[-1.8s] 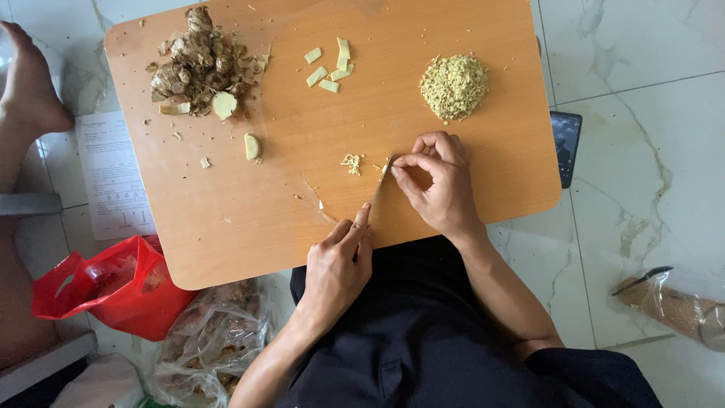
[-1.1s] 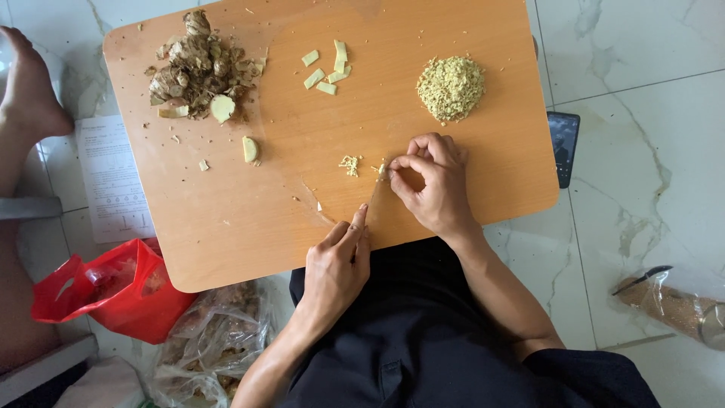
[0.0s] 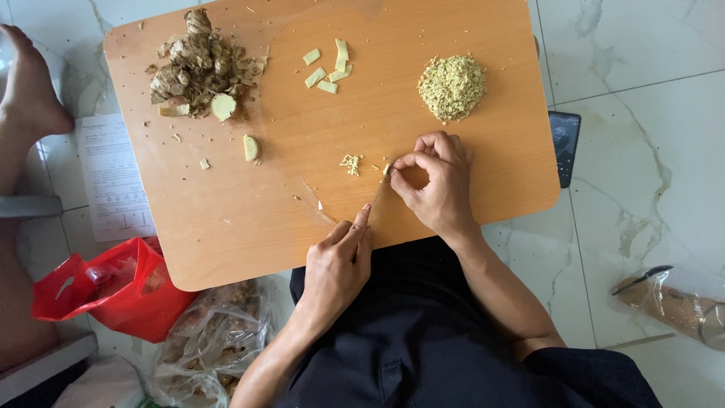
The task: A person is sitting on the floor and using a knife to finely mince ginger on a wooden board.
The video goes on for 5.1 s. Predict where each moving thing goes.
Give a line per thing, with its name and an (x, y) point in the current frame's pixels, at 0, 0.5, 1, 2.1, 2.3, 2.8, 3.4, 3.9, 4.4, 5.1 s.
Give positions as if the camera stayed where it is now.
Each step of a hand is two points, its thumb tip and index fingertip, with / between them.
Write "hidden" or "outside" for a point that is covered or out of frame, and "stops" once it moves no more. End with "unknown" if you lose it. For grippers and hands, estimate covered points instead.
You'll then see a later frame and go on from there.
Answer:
small knife with yellow handle: (370, 206) (370, 207) (370, 207) (370, 207) (373, 207) (373, 207) (389, 182) (382, 190) (309, 219) (342, 208)
bunch of thin ginger strips: (389, 169) (390, 168) (389, 167) (390, 169) (392, 168) (394, 168) (418, 139) hidden hidden hidden
left hand: (366, 233)/(373, 207) (368, 232)/(374, 206) (366, 232)/(374, 208) (366, 233)/(373, 207) (369, 233)/(376, 209) (370, 233)/(378, 209) (376, 205)/(393, 180) (369, 210)/(383, 189) (304, 233)/(300, 213) (340, 226)/(342, 206)
right hand: (393, 173)/(400, 171) (393, 170)/(401, 171) (397, 168)/(401, 168) (395, 170)/(405, 170) (396, 169)/(403, 169) (399, 170)/(407, 170) (441, 158)/(398, 156) (474, 103)/(455, 95) (469, 102)/(469, 83) (392, 218)/(417, 165)

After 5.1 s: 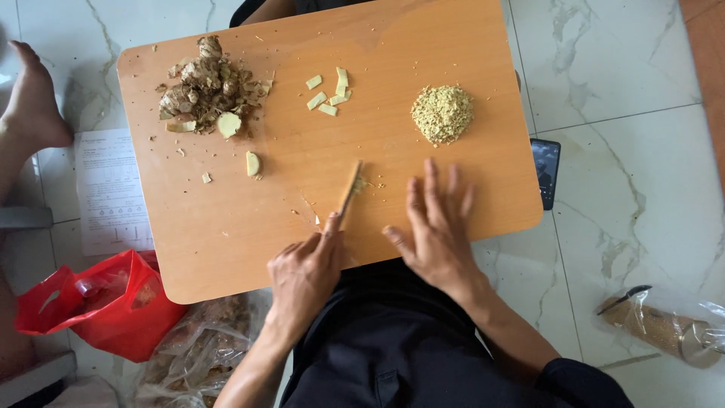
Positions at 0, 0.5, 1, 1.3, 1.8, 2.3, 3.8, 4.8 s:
small knife with yellow handle: (339, 218) (369, 229) (425, 166) (437, 148) (450, 145) (446, 144) (437, 143) (282, 226)
small clump of chopped ginger: (359, 184) (381, 186) (441, 123) hidden hidden hidden hidden hidden
left hand: (337, 235)/(339, 216) (368, 248)/(365, 222) (422, 188)/(424, 170) (432, 167)/(434, 136) (445, 165)/(445, 143) (441, 164)/(440, 140) (434, 156)/(434, 144) (288, 244)/(275, 224)
right hand: (385, 229)/(409, 181) (355, 241)/(387, 176) (424, 182)/(449, 112) (455, 154)/(464, 85) (474, 146)/(464, 89) (475, 160)/(466, 90) (473, 130)/(466, 88) (375, 198)/(387, 181)

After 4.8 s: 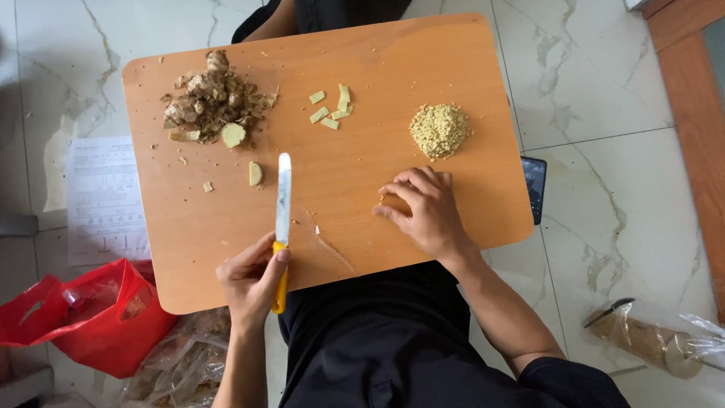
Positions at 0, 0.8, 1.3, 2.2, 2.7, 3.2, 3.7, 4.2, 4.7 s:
right hand: (372, 209)/(383, 194) (439, 121)/(446, 126) (426, 144)/(423, 144) (455, 106)/(457, 91) (450, 120)/(456, 102) (389, 117)/(382, 104) (315, 115)/(322, 112) (312, 89)/(319, 89) (312, 81)/(304, 83)

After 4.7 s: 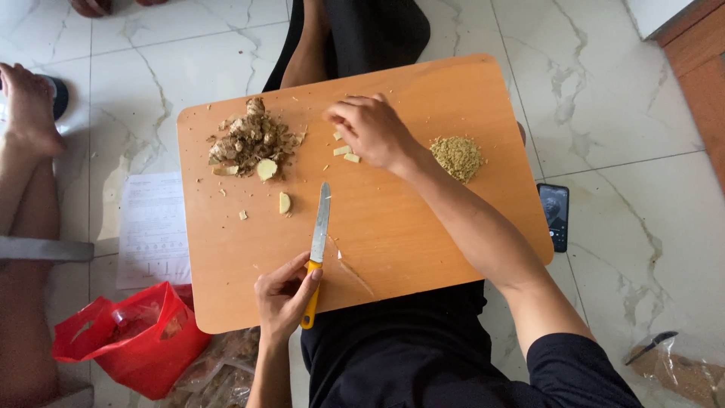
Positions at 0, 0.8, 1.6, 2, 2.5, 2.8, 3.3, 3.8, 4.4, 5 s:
small knife with yellow handle: (317, 255) (310, 245) (329, 262) (363, 266) (365, 269) (366, 269) (376, 250) (361, 276) (376, 253) (363, 277)
thin rectangular ginger slice: (341, 151) (339, 158) (379, 231) (388, 232) stops
left hand: (320, 273)/(314, 252) (312, 272)/(306, 242) (328, 288)/(330, 256) (352, 302)/(359, 270) (354, 301)/(362, 273) (354, 299)/(362, 273) (367, 274)/(374, 250) (350, 300)/(354, 275) (367, 276)/(369, 252) (354, 297)/(358, 274)
right hand: (336, 122)/(329, 124) (339, 164)/(336, 149) (386, 242)/(376, 238) (388, 260)/(390, 238) (389, 261)/(391, 237) (393, 260)/(393, 238) (390, 259)/(389, 237) (394, 265)/(393, 236) stops

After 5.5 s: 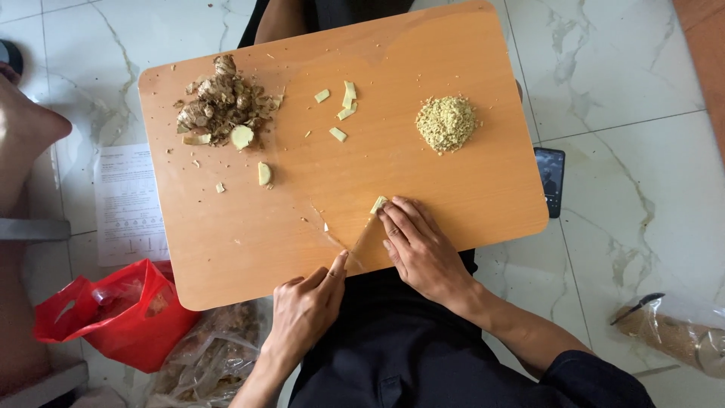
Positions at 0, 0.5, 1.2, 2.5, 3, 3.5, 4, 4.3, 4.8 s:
small knife with yellow handle: (349, 254) (359, 234) (352, 250) (360, 234) (349, 253) (351, 251) (366, 227) (354, 249) (330, 247)
left hand: (339, 274)/(342, 250) (351, 256)/(358, 235) (341, 270)/(344, 247) (352, 256)/(360, 232) (340, 273)/(344, 247) (342, 270)/(346, 245) (358, 246)/(365, 224) (344, 272)/(348, 243) (321, 270)/(319, 251)
right hand: (386, 241)/(383, 211) (383, 239)/(378, 211) (385, 241)/(384, 212) (385, 239)/(380, 215) (388, 240)/(383, 209) (388, 243)/(385, 212) (388, 238)/(382, 214) (389, 241)/(386, 214) (387, 219)/(384, 199)

